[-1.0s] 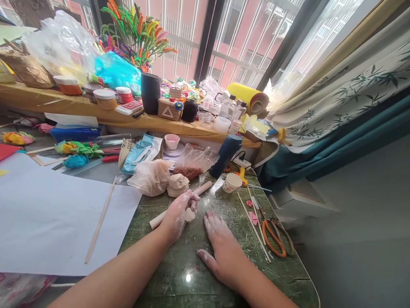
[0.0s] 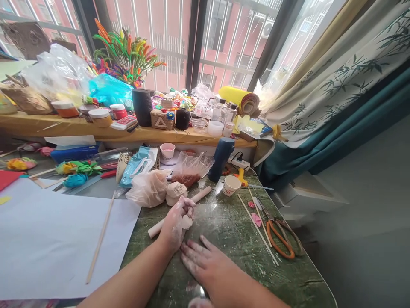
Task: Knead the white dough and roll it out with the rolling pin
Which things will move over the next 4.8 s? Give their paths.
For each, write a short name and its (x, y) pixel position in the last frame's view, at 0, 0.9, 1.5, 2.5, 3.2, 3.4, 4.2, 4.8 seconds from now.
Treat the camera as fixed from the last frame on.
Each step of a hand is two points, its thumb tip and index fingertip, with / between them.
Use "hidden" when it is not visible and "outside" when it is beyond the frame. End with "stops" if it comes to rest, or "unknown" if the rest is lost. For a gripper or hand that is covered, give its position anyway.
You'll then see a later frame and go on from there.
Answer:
small piece of white dough: (186, 222) (239, 212) (204, 235) (238, 206) (217, 220) (224, 218) (213, 236) (219, 218)
left hand: (186, 196)/(194, 206) (183, 201)/(189, 202) (191, 202)/(196, 209) (192, 203)/(196, 210) (192, 202)/(196, 210) stops
right hand: (200, 294)/(190, 247) (233, 236)/(232, 217) (205, 245)/(201, 234) (233, 226)/(230, 210) (217, 225)/(218, 217) (228, 214)/(223, 215) (215, 240)/(214, 221) (224, 226)/(220, 215)

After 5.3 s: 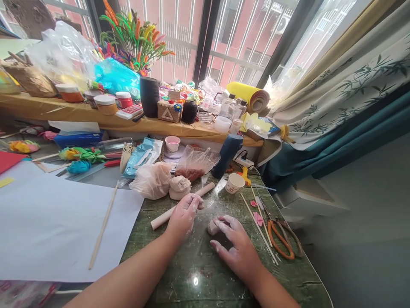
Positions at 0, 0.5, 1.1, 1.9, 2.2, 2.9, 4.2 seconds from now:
small piece of white dough: (213, 227) (220, 226) (240, 204) (213, 227) (230, 215) (209, 230) (225, 217)
right hand: (215, 244)/(212, 224) (220, 232)/(219, 220) (239, 217)/(239, 206) (214, 235)/(215, 223) (233, 214)/(228, 207) (208, 239)/(209, 223) (229, 226)/(229, 213)

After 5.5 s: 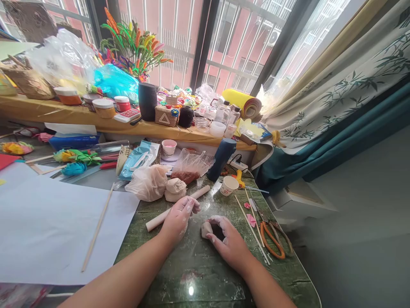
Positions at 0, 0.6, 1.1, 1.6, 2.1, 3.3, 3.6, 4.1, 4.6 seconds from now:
small piece of white dough: (206, 229) (243, 203) (205, 226) (204, 231) (224, 221) (254, 205) (204, 229) (210, 225) (268, 203)
right hand: (208, 237)/(207, 223) (248, 206)/(246, 201) (212, 233)/(214, 216) (205, 239)/(203, 226) (231, 213)/(223, 219) (254, 213)/(255, 199) (218, 241)/(219, 225) (209, 234)/(210, 219) (264, 217)/(271, 200)

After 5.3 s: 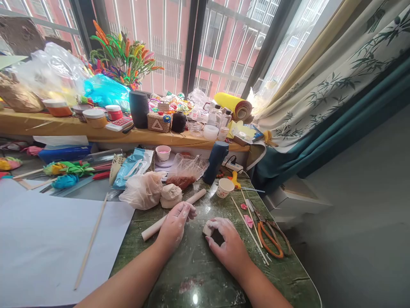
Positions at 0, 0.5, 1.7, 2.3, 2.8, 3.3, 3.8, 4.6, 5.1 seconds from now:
small piece of white dough: (208, 228) (202, 230) (223, 227) (222, 228) (253, 206) (209, 229) (206, 231) (201, 234) (204, 229)
right hand: (209, 237)/(207, 229) (209, 243)/(208, 227) (228, 215)/(220, 220) (227, 218)/(220, 220) (245, 223)/(250, 210) (210, 239)/(209, 223) unknown

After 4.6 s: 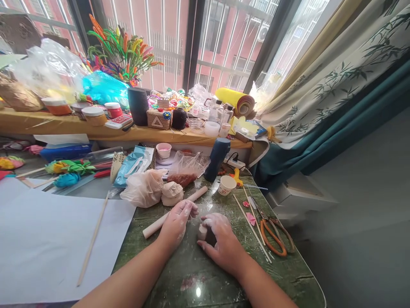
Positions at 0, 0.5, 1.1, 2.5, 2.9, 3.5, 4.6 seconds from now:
small piece of white dough: (202, 231) (206, 227) (209, 222) (219, 210) (215, 212) (210, 215) hidden

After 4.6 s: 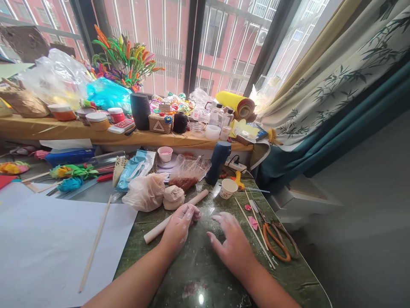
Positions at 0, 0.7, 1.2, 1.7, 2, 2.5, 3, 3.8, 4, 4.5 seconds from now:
small piece of white dough: hidden (221, 208) (211, 227) (245, 199) (210, 227) (221, 217) (211, 227) stops
left hand: (196, 206)/(197, 216) (189, 205)/(192, 213) (191, 205)/(193, 213) (192, 205)/(195, 213) (193, 205)/(195, 213) (194, 207)/(196, 215) (210, 238)/(215, 222) (202, 218)/(204, 211) (196, 211)/(198, 208) (182, 206)/(180, 200)
right hand: (213, 234)/(211, 219) (224, 210)/(223, 204) (214, 235)/(214, 217) (237, 214)/(242, 198) (219, 237)/(217, 227) (222, 223)/(222, 213) (216, 227)/(213, 221) (218, 234)/(214, 230) (216, 213)/(211, 207) (193, 205)/(187, 196)

